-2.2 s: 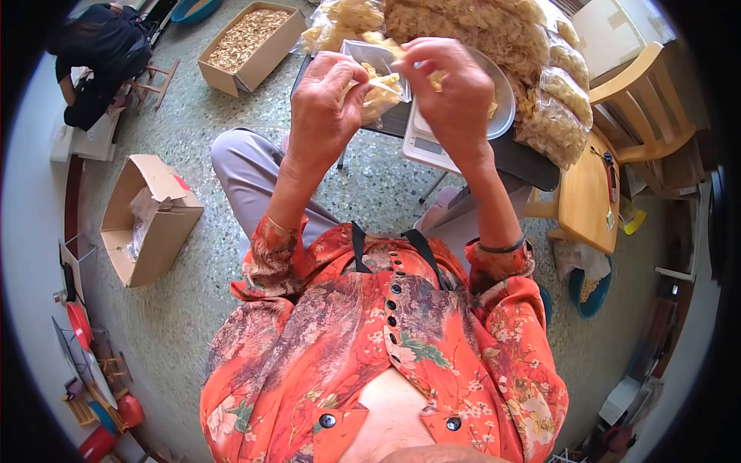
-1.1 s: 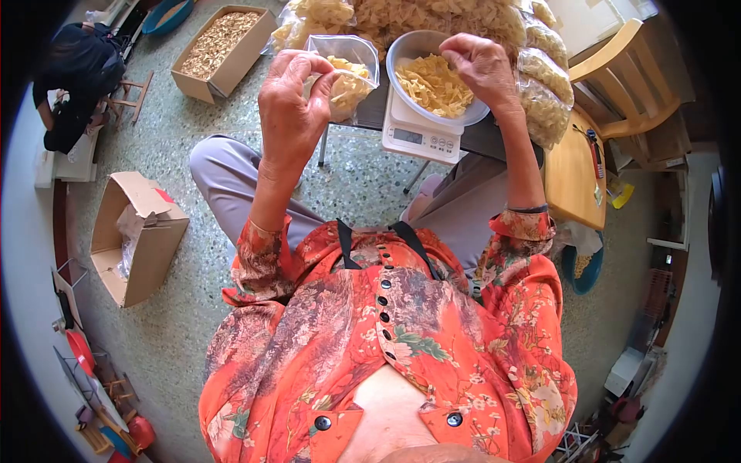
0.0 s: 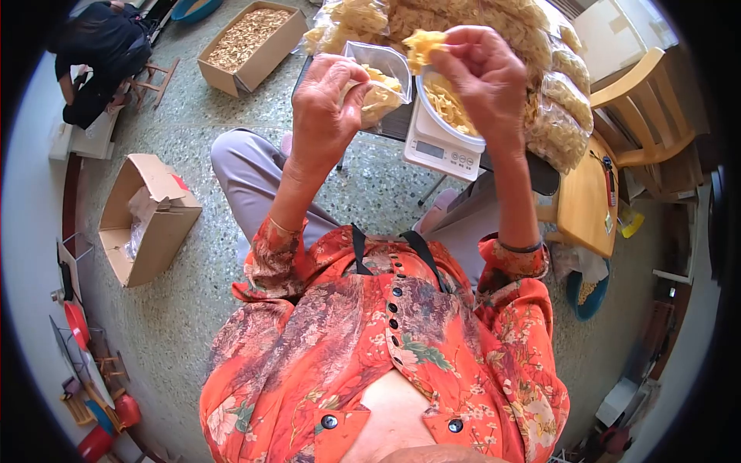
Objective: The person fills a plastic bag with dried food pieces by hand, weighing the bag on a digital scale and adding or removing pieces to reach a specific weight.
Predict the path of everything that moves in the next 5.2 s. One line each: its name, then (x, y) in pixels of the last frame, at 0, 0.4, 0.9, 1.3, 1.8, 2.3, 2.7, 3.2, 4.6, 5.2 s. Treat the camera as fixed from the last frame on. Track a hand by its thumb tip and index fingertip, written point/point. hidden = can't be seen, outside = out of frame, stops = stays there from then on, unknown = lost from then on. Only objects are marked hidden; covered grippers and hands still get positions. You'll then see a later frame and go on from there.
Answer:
pinch of yellow dried food pieces: (423, 47) (373, 74) hidden hidden hidden hidden hidden hidden hidden hidden
long yellow dried food strip: hidden hidden hidden hidden (454, 99) (480, 79) (488, 73) (475, 30) (369, 69) hidden
left hand: (367, 85)/(363, 77) (359, 84)/(355, 77) (354, 82)/(353, 72) (359, 83)/(356, 76) (363, 85)/(360, 78) (366, 79)/(362, 72) (367, 81)/(366, 73) (368, 82)/(367, 72) (352, 86)/(355, 76) (356, 76)/(351, 73)
right hand: (430, 52)/(438, 41) (381, 88)/(389, 65) (370, 107)/(370, 88) (463, 96)/(461, 88) (454, 102)/(452, 88) (485, 80)/(484, 73) (499, 66)/(502, 62) (506, 26)/(509, 18) (358, 102)/(381, 79) (472, 97)/(469, 77)

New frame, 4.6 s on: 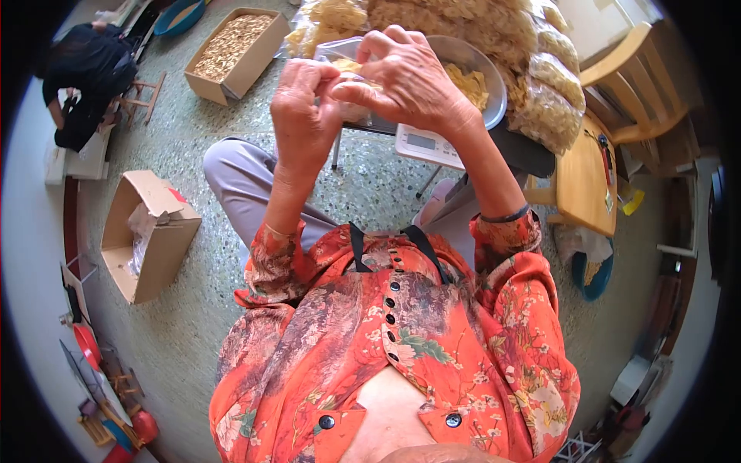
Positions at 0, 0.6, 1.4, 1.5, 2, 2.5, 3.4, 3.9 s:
pinch of yellow dried food pieces: hidden hidden (460, 76) (459, 75) (440, 41) (347, 63) hidden hidden
right hand: (339, 99)/(362, 75) (457, 84)/(453, 65) (451, 85)/(462, 64) (452, 86)/(461, 67) (434, 53)/(443, 26) (360, 73)/(362, 51) (446, 69)/(445, 59) (438, 73)/(441, 69)

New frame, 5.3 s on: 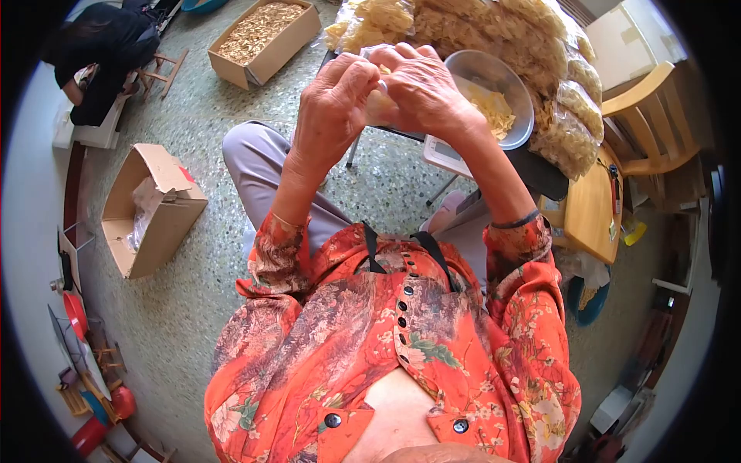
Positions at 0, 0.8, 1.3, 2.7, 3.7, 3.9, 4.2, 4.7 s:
clear zip bag of dried food: (380, 93) (395, 89) (400, 85) (403, 87) (401, 89) (396, 93) (405, 94) (403, 92)
pinch of yellow dried food pieces: hidden (469, 106) (482, 87) hidden hidden hidden hidden hidden
left hand: (375, 80)/(373, 75) (375, 72)/(378, 63) (378, 65)/(380, 57) (385, 74)/(387, 64) (388, 79)/(388, 73) (388, 78)/(390, 72) (387, 76)/(386, 69) (401, 76)/(393, 68)
right hand: (382, 105)/(368, 77) (472, 117)/(469, 96) (490, 91)/(497, 79) (489, 87)/(493, 85) (419, 77)/(419, 61) (397, 95)/(399, 70) (448, 68)/(443, 56) (482, 117)/(482, 106)

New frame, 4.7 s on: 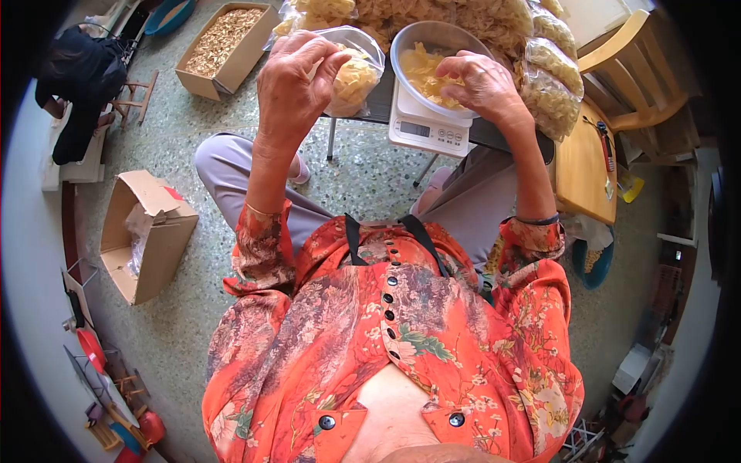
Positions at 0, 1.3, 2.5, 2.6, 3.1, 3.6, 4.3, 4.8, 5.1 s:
pinch of yellow dried food pieces: (440, 83) (358, 41) hidden hidden hidden hidden hidden hidden hidden
pinch of yellow dried food pieces: hidden hidden hidden hidden (440, 70) (461, 35) hidden hidden hidden
left hand: (346, 58)/(337, 52) (343, 63)/(337, 52) (342, 54)/(331, 52) (345, 52)/(334, 49) (330, 57)/(330, 49) (331, 60)/(333, 52) (330, 56)/(327, 49) (324, 63)/(317, 61) (331, 56)/(320, 54)
right hand: (447, 87)/(445, 76) (373, 32)/(370, 27) (461, 62)/(459, 57) (456, 66)/(457, 61) (443, 76)/(450, 73) (461, 27)/(458, 23) (341, 82)/(339, 49) (416, 39)/(416, 26) (449, 60)/(447, 49)

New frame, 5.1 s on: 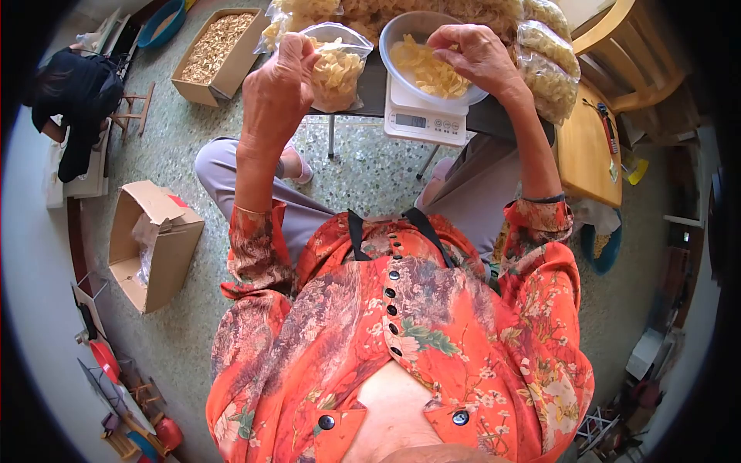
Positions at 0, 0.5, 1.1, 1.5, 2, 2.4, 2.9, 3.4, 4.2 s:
pinch of yellow dried food pieces: hidden (423, 59) (434, 29) (438, 48) (422, 28) (353, 46) (319, 44) hidden hidden
left hand: (316, 54)/(306, 52) (303, 43)/(299, 44) (320, 53)/(314, 49) (320, 60)/(314, 56) (318, 62)/(317, 56) (325, 63)/(325, 55) (326, 64)/(325, 55) (314, 62)/(309, 55) (309, 65)/(301, 61)
right hand: (437, 49)/(435, 38) (432, 59)/(423, 46) (447, 41)/(446, 35) (448, 43)/(448, 40) (439, 37)/(434, 31) (354, 22)/(342, 18) (337, 54)/(334, 48) (340, 52)/(320, 48) (356, 60)/(330, 42)

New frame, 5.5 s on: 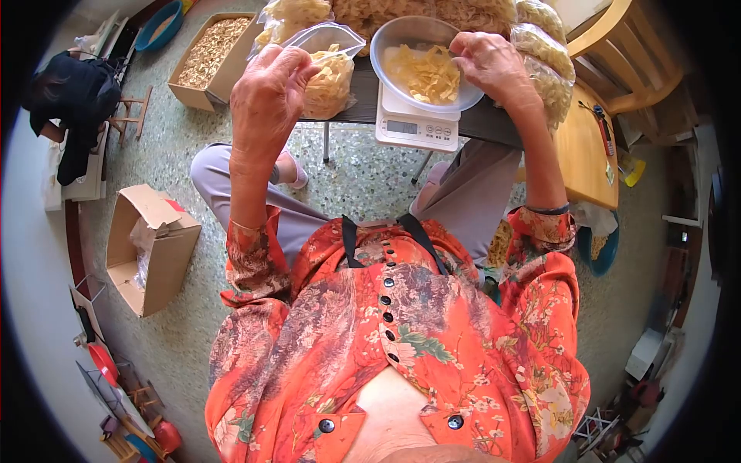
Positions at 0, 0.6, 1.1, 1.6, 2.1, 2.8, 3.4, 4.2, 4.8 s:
clear zip bag of dried food: (326, 73) (322, 73) (322, 73) (319, 74) stops
yellow dried food piece: hidden hidden hidden (431, 44) (427, 27) (315, 54) hidden hidden hidden
yellow dried food piece: hidden hidden hidden hidden hidden hidden hidden (426, 36) (313, 53)
left hand: (317, 72)/(311, 58) (301, 69)/(300, 60) (304, 69)/(304, 61) (302, 69)/(302, 60) (306, 74)/(305, 65) (301, 74)/(299, 65) stops
right hand: (456, 56)/(456, 46) (436, 53)/(434, 47) (432, 75)/(431, 56) (439, 57)/(440, 53) (434, 43)/(435, 39) (322, 41)/(319, 31) (439, 51)/(436, 44) (441, 46)/(445, 43) (325, 44)/(326, 35)

